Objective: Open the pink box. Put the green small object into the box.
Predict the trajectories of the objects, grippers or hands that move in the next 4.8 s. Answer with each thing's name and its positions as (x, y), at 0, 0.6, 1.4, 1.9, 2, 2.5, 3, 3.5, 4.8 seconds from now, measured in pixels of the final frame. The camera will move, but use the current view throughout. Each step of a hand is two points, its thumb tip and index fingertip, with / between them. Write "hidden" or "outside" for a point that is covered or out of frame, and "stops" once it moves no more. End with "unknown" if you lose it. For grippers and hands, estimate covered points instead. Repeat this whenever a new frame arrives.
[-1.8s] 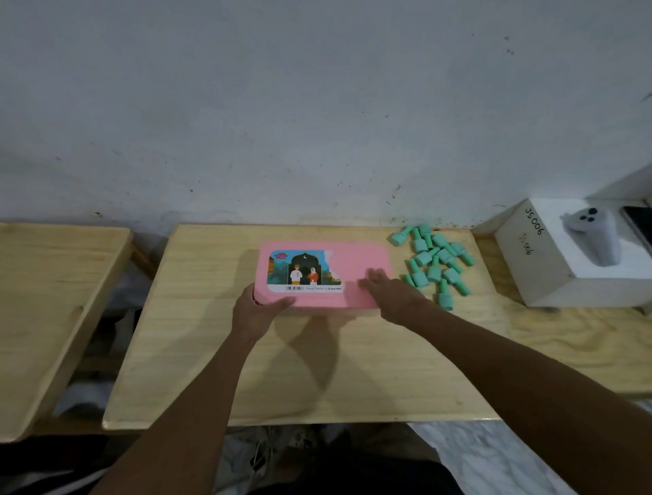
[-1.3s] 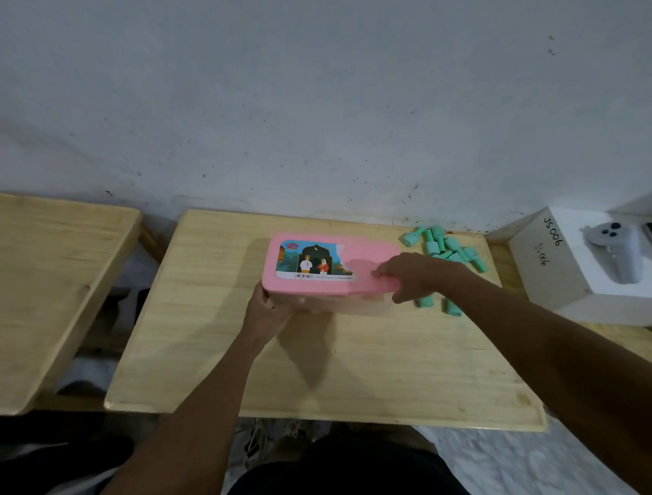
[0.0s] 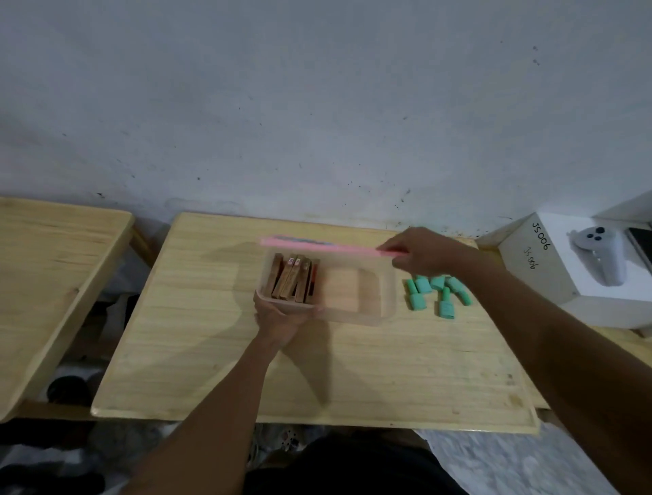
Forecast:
pink lid with picture label: (331, 248) (282, 248) (222, 298) stops
small green bottle: (416, 298) (416, 298) (416, 298) (416, 298) (416, 298) (415, 288) (415, 279) (415, 271) (364, 261)
small green bottle: (446, 306) (446, 306) (446, 306) (446, 306) (446, 306) (446, 306) (450, 299) (446, 294) (378, 267)
left hand: (323, 305)/(262, 287) (255, 261)/(263, 260) (258, 270)/(256, 284) (284, 260)/(279, 259) (331, 260)/(332, 261) (432, 293)/(411, 282) (420, 286)/(405, 282) (428, 250)/(426, 255) (366, 258)/(369, 254)
right hand: (393, 257)/(376, 247) (256, 296)/(244, 277) (393, 296)/(401, 270) (422, 293)/(421, 286) (444, 306)/(440, 300) (459, 303)/(455, 304) (448, 292)/(449, 298) (456, 282)/(462, 274) (383, 266)/(389, 261)

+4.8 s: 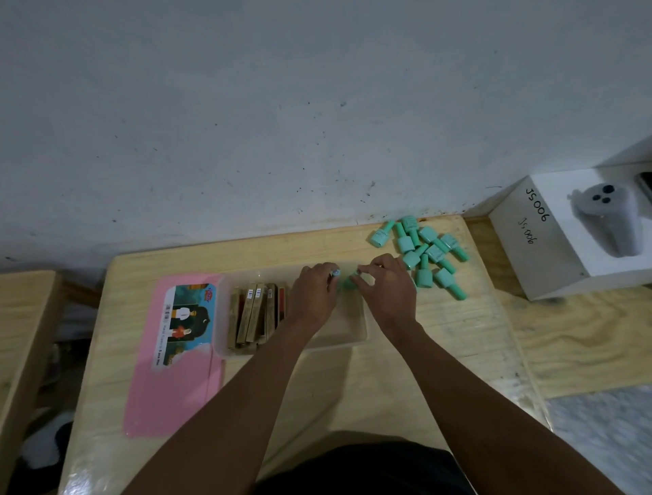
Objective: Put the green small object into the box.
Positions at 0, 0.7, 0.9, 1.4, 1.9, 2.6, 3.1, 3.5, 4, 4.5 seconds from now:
small green bottle: (406, 282) (406, 282) (408, 279) (410, 280) (411, 281) (331, 263) (335, 291) (333, 287) stops
small green bottle: (447, 282) (447, 282) (447, 282) (451, 282) (465, 274) (376, 281) (355, 285) stops
left hand: (335, 275)/(338, 267) (390, 275)/(389, 267) (427, 283)/(418, 271) (412, 273)/(392, 278) (414, 265)/(429, 271) (338, 259)/(335, 262) (335, 286)/(333, 278) (336, 286)/(335, 277) (339, 286)/(337, 277) (392, 266)/(390, 256)
right hand: (357, 278)/(364, 270) (446, 297)/(450, 290) (458, 301)/(466, 292) (459, 291)/(460, 287) (490, 269)/(476, 279) (372, 278)/(378, 281) (355, 285)/(362, 280) (356, 284)/(361, 275) (358, 282)/(363, 272) (447, 292)/(444, 290)

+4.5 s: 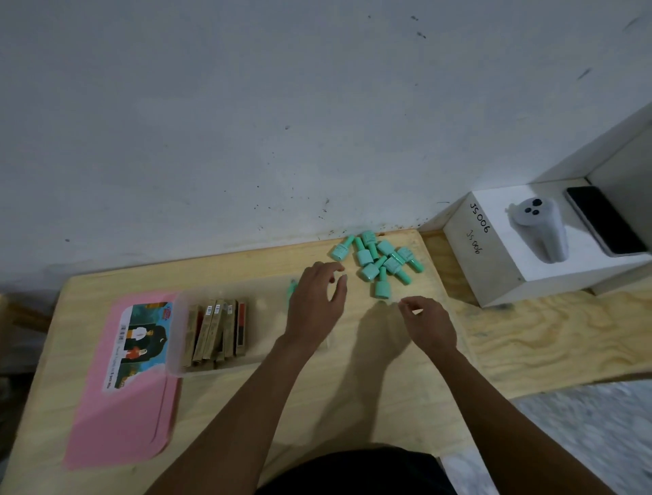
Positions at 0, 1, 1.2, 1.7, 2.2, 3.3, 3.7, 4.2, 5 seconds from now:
small green bottle: (371, 270) (372, 264) (373, 257) (336, 262) (286, 287) (293, 317) (293, 313) (293, 308) hidden
small green bottle: (382, 286) (394, 280) (398, 277) (396, 293) (343, 296) (314, 309) stops
left hand: (343, 277)/(341, 268) (366, 274)/(364, 259) (377, 264)/(371, 259) (345, 254)/(341, 260) (295, 272)/(289, 274) (299, 323)/(298, 307) (300, 319)/(296, 304) (299, 316)/(294, 301) (355, 252)/(336, 242)
right hand: (401, 302)/(400, 299) (390, 282)/(387, 288) (404, 275)/(394, 269) (397, 272)/(387, 272) (338, 277)/(336, 284) (320, 306)/(324, 297) (320, 307)/(323, 297) (318, 306)/(322, 294) (407, 283)/(412, 275)

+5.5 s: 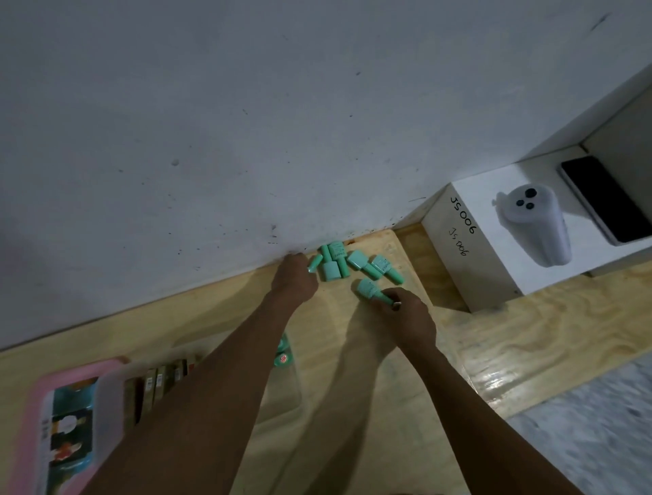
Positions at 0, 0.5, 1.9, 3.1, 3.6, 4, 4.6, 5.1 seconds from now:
small green bottle: (313, 265) (285, 284) (256, 382) hidden hidden hidden (251, 400) (251, 400)
small green bottle: (372, 292) (349, 318) (281, 379) hidden hidden (284, 373) stops
small green bottle: (330, 267) (330, 267) (330, 267) (330, 267) (328, 255) (317, 266) (221, 365) (229, 434)
small green bottle: (385, 267) (385, 267) (385, 267) (385, 267) (386, 268) (395, 282) (308, 378) (285, 395)
left hand: (314, 274)/(307, 265) (290, 289)/(281, 272) (262, 393)/(260, 375) (343, 271)/(332, 257) (335, 264)/(324, 261) (318, 258)/(322, 261) (241, 342)/(257, 343) (238, 402)/(235, 381)
right hand: (376, 297)/(382, 289) (359, 307)/(357, 294) (287, 379)/(289, 360) (402, 300)/(405, 288) (390, 277)/(393, 271) (407, 278)/(405, 272) (317, 370)/(315, 357) (287, 397)/(281, 380)

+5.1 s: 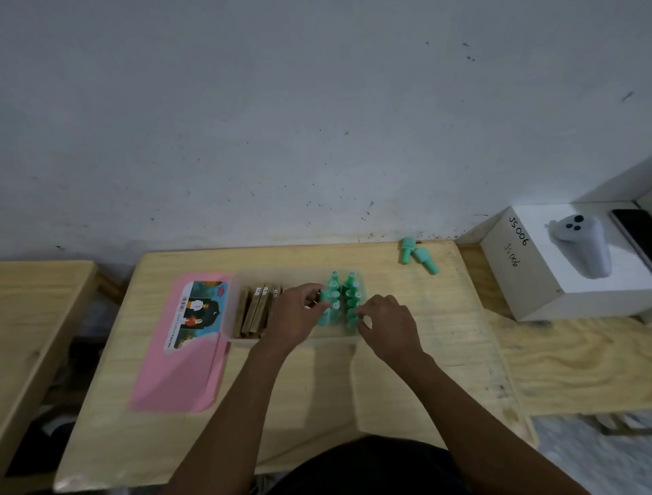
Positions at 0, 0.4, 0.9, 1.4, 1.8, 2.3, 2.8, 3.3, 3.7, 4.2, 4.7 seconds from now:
small green bottle: (325, 311) (331, 317) stops
small green bottle: (407, 247) (407, 247) (407, 247) (407, 247) (407, 247) (409, 246) (405, 257) (377, 264) (331, 311) (333, 323) (335, 325)
small green bottle: (424, 258) (424, 258) (424, 258) (424, 258) (424, 258) (424, 258) (436, 265) (409, 286) (356, 321) (354, 327) (354, 328)
left hand: (329, 302)/(328, 291) (334, 326)/(333, 319) (339, 326)/(338, 319) (347, 314)/(333, 306) (407, 263)/(404, 266) (410, 255)/(398, 255) (397, 259)/(391, 257) (372, 255)/(372, 251) (331, 297)/(335, 293) (336, 325)/(341, 321) (339, 327)/(345, 319)
right hand: (358, 318)/(355, 309) (359, 316)/(355, 306) (361, 317)/(359, 306) (385, 307)/(385, 299) (448, 292)/(445, 286) (425, 265)/(435, 260) (450, 266)/(442, 277) (429, 283)/(423, 285) (360, 311)/(366, 322) (358, 318)/(363, 321) (355, 323)/(362, 318)

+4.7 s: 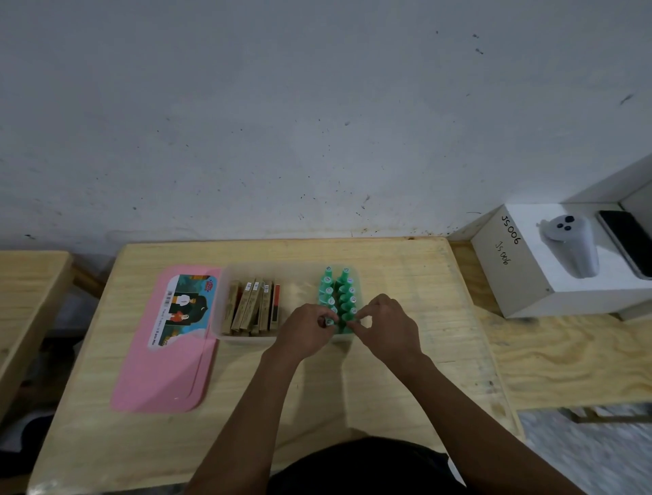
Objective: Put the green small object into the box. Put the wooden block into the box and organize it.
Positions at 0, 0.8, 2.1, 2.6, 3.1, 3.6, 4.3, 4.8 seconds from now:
long wooden block with white label: (242, 305) (242, 305) (242, 305) (242, 305) hidden hidden hidden (251, 295)
left hand: (333, 324)/(339, 316) (296, 296)/(293, 293) (218, 304)/(219, 302) stops
right hand: (349, 320)/(356, 315) (350, 302)/(352, 299) (238, 303)/(254, 297) (246, 302)/(255, 280) (236, 305)/(234, 300) (233, 313)/(240, 301) (236, 316)/(242, 318) (249, 288)/(245, 296)

